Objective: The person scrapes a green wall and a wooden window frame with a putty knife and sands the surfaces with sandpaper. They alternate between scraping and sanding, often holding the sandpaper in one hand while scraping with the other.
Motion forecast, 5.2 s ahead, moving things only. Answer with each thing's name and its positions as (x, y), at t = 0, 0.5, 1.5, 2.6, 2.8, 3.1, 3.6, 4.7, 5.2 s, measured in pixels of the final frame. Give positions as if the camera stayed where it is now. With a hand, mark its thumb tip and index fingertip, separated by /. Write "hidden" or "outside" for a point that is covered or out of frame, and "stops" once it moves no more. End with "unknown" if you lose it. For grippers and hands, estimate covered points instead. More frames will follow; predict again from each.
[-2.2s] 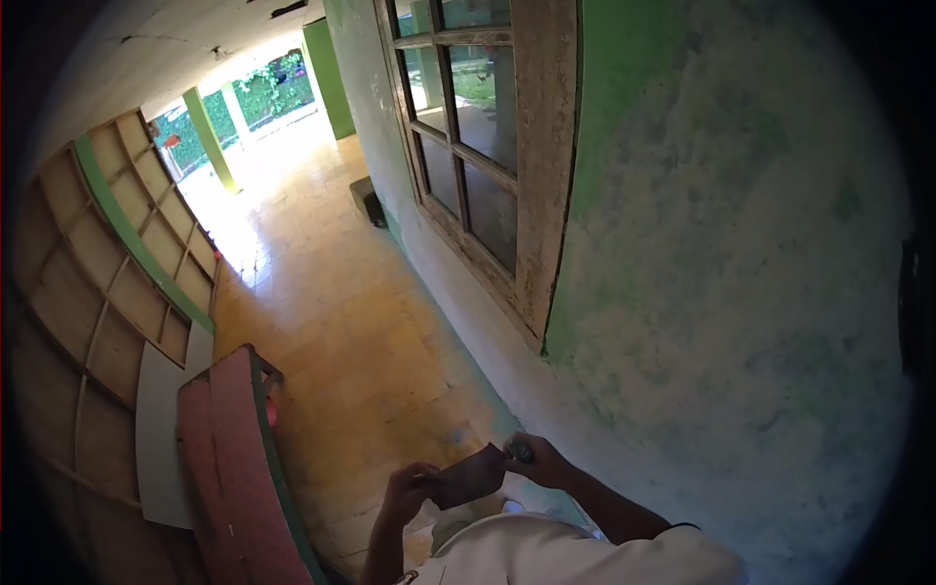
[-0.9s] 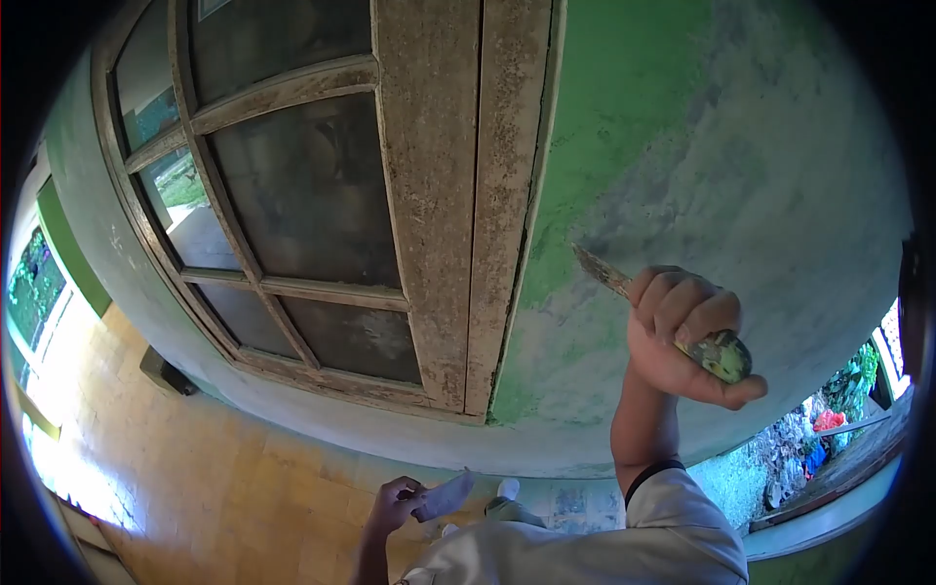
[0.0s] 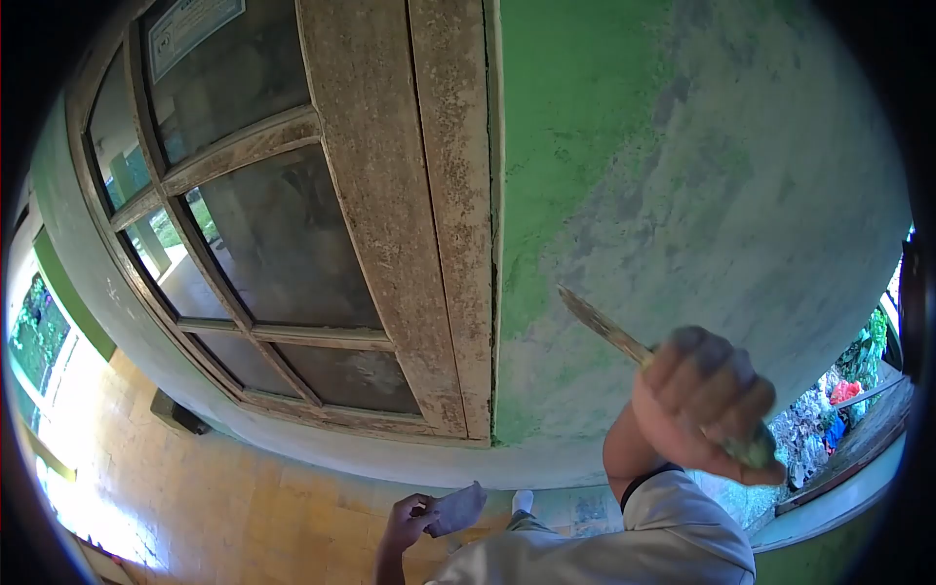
putty knife with black and yellow handle: (670, 374) (641, 343) (623, 334) (635, 339) (667, 365) (665, 351) (639, 336) (635, 330) (649, 373)
dark sandpaper sheet: (455, 510) (452, 510) (427, 509) (439, 515) stops
right hand: (779, 482)/(711, 423) (741, 439)/(664, 372) (727, 427)/(651, 368) (719, 445)/(659, 362) (746, 473)/(705, 402) (727, 385)/(709, 378) (686, 373)/(679, 367) (659, 351)/(660, 344) (699, 395)/(686, 395)

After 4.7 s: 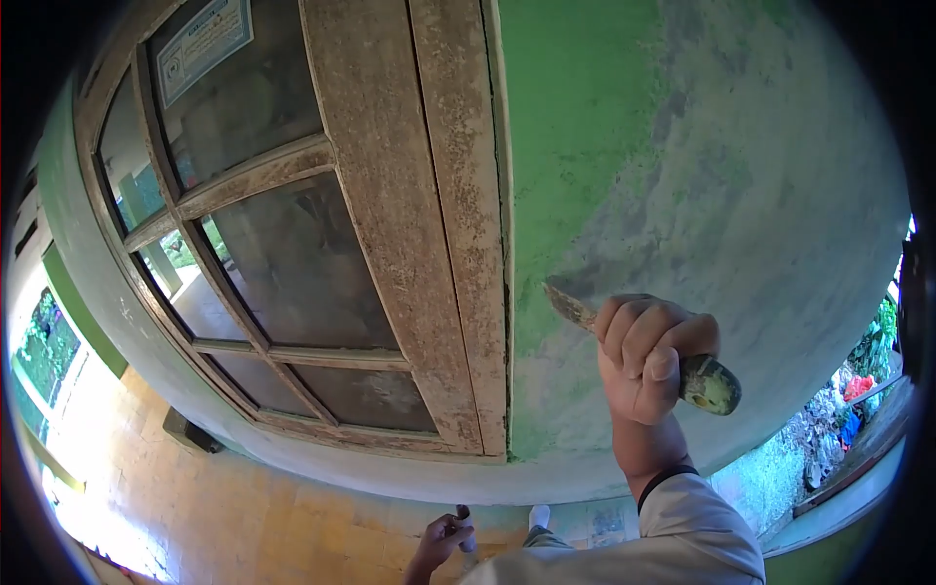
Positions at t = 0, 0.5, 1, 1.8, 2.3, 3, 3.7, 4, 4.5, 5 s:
putty knife with black and yellow handle: (641, 342) (655, 382) (647, 357) (659, 372) (659, 366) (656, 382) (637, 343) (638, 351) (644, 367) (552, 430)
dark sandpaper sheet: (464, 528) (456, 529) (458, 531) (457, 536) (457, 533) (448, 533) (453, 534) (458, 532) (456, 530) (442, 539)
left hand: (470, 529)/(462, 529) (461, 530)/(456, 530) (463, 533)/(458, 532) (462, 537)/(454, 538) (462, 534)/(455, 534) (454, 536)/(448, 534) (460, 536)/(454, 535) (463, 535)/(457, 535) (464, 530)/(457, 529) (448, 535)/(443, 536)
right hand: (663, 361)/(664, 354) (703, 401)/(691, 402) (678, 360)/(676, 367) (677, 380)/(687, 387) (702, 378)/(695, 385) (706, 412)/(694, 417) (680, 360)/(674, 363) (661, 365)/(656, 364) (694, 381)/(677, 391) (538, 447)/(553, 418)

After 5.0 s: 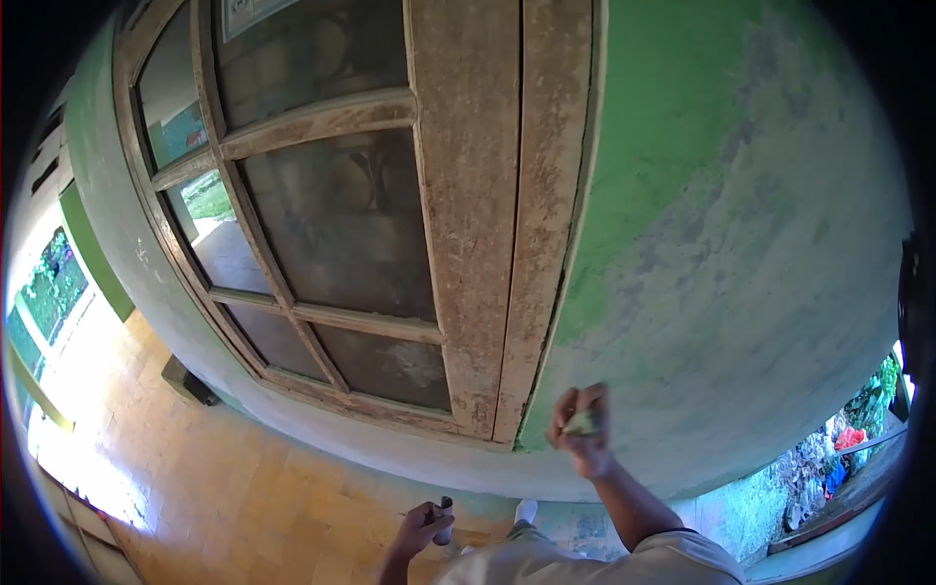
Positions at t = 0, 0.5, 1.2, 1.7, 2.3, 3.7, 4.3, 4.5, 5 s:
putty knife with black and yellow handle: (584, 421) (561, 478) (629, 526) (616, 508) (610, 468) (622, 443) (621, 441) (606, 464) (595, 485)
dark sandpaper sheet: (442, 521) (461, 523) (523, 539) (508, 486) (500, 410) (497, 411) (495, 415) (495, 417) (525, 470)
left hand: (449, 517)/(443, 518) (473, 522)/(463, 528) (537, 543)/(523, 547) (519, 485)/(500, 489) (494, 427)/(481, 399) (488, 429)/(480, 405) (489, 432)/(482, 409) (488, 432)/(482, 410) (543, 457)/(522, 466)
right hand: (569, 436)/(585, 409) (600, 491)/(614, 468) (626, 534)/(625, 522) (617, 498)/(605, 500) (614, 449)/(601, 469) (630, 422)/(616, 444) (629, 422)/(615, 446) (617, 435)/(602, 461) (592, 469)/(581, 494)

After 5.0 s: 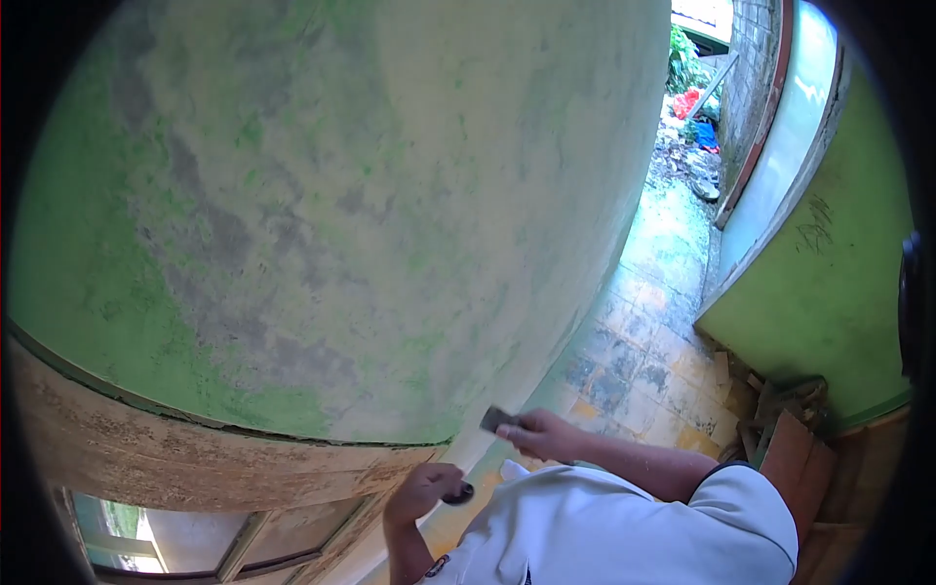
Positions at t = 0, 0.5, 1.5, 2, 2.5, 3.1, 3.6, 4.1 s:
putty knife with black and yellow handle: (522, 434) (590, 430) (683, 295) (701, 164) (688, 47) (695, 40) (694, 36) (687, 34)
dark sandpaper sheet: (458, 493) (564, 460) (616, 338) (606, 270) (599, 261) (643, 244) (652, 247) (651, 244)
left hand: (455, 471)/(453, 491) (569, 436)/(569, 447) (615, 311)/(618, 329) (600, 252)/(602, 269) (583, 249)/(592, 273) (647, 244)/(640, 249) stops
right hand: (502, 431)/(523, 450) (586, 443)/(593, 448) (753, 274)/(708, 270) (690, 156)/(688, 171) (701, 37)/(694, 53) (716, 38)/(700, 48) (709, 33)/(694, 46) (702, 32)/(684, 42)

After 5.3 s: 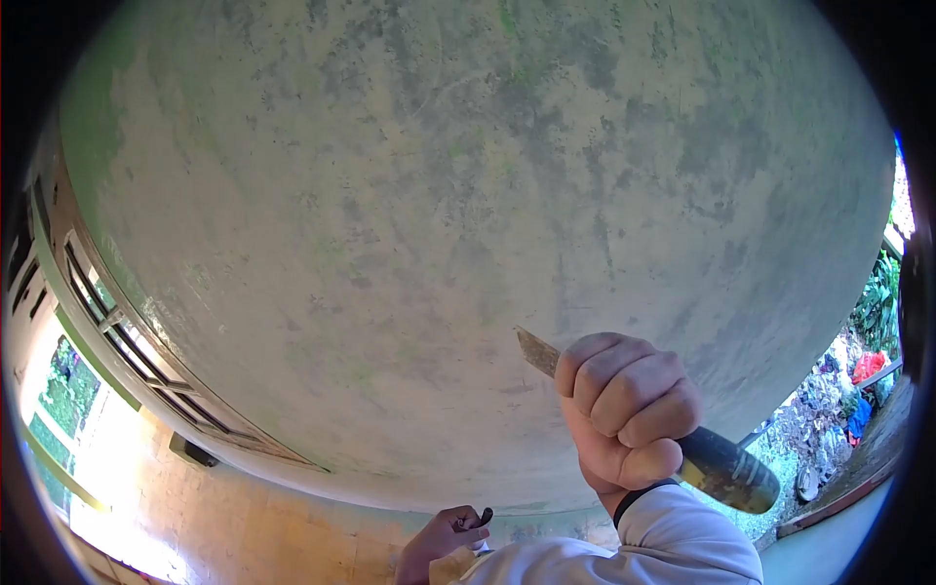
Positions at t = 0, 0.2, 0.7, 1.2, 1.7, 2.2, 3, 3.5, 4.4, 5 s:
putty knife with black and yellow handle: (641, 414) (621, 415) (591, 421) (618, 428) (567, 427) (541, 427) (559, 443) (601, 402) (598, 392) (558, 434)
right hand: (669, 458)/(632, 432) (640, 446)/(618, 422) (595, 461)/(581, 423) (638, 455)/(604, 422) (596, 476)/(559, 435) (564, 477)/(544, 437) (556, 470)/(553, 446) (636, 441)/(596, 418) (628, 396)/(582, 392) (617, 494)/(560, 450)

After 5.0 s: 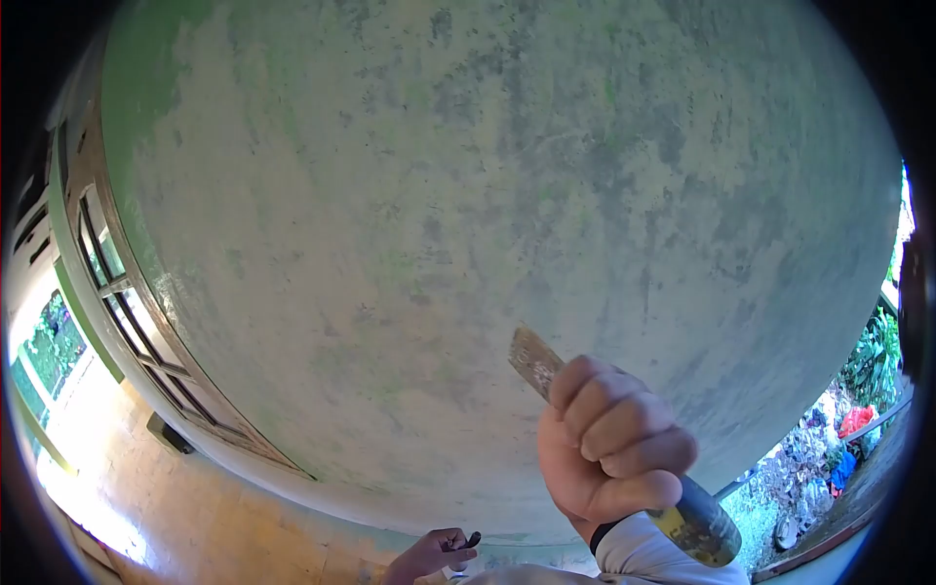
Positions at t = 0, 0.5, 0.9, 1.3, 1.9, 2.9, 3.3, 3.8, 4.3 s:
putty knife with black and yellow handle: (622, 446) (612, 433) (589, 402) (609, 432) (602, 461) (459, 403) (444, 460) (434, 423) (388, 517)
dark sandpaper sheet: (465, 548) (471, 550) (467, 551) (470, 551) (466, 553) (407, 515) (373, 498) (348, 497) (361, 522)
left hand: (475, 553)/(453, 551) (479, 559)/(454, 556) (477, 557)/(450, 555) (477, 558)/(453, 556) (475, 558)/(452, 557) (405, 519)/(401, 521) (376, 493)/(370, 497) (347, 485)/(342, 495) (373, 502)/(373, 513)
right hand: (672, 490)/(617, 462) (635, 443)/(590, 431) (646, 434)/(597, 417) (636, 422)/(593, 420) (642, 492)/(596, 468) (515, 431)/(468, 413) (477, 525)/(443, 478) (471, 458)/(439, 435) (380, 526)/(397, 521)

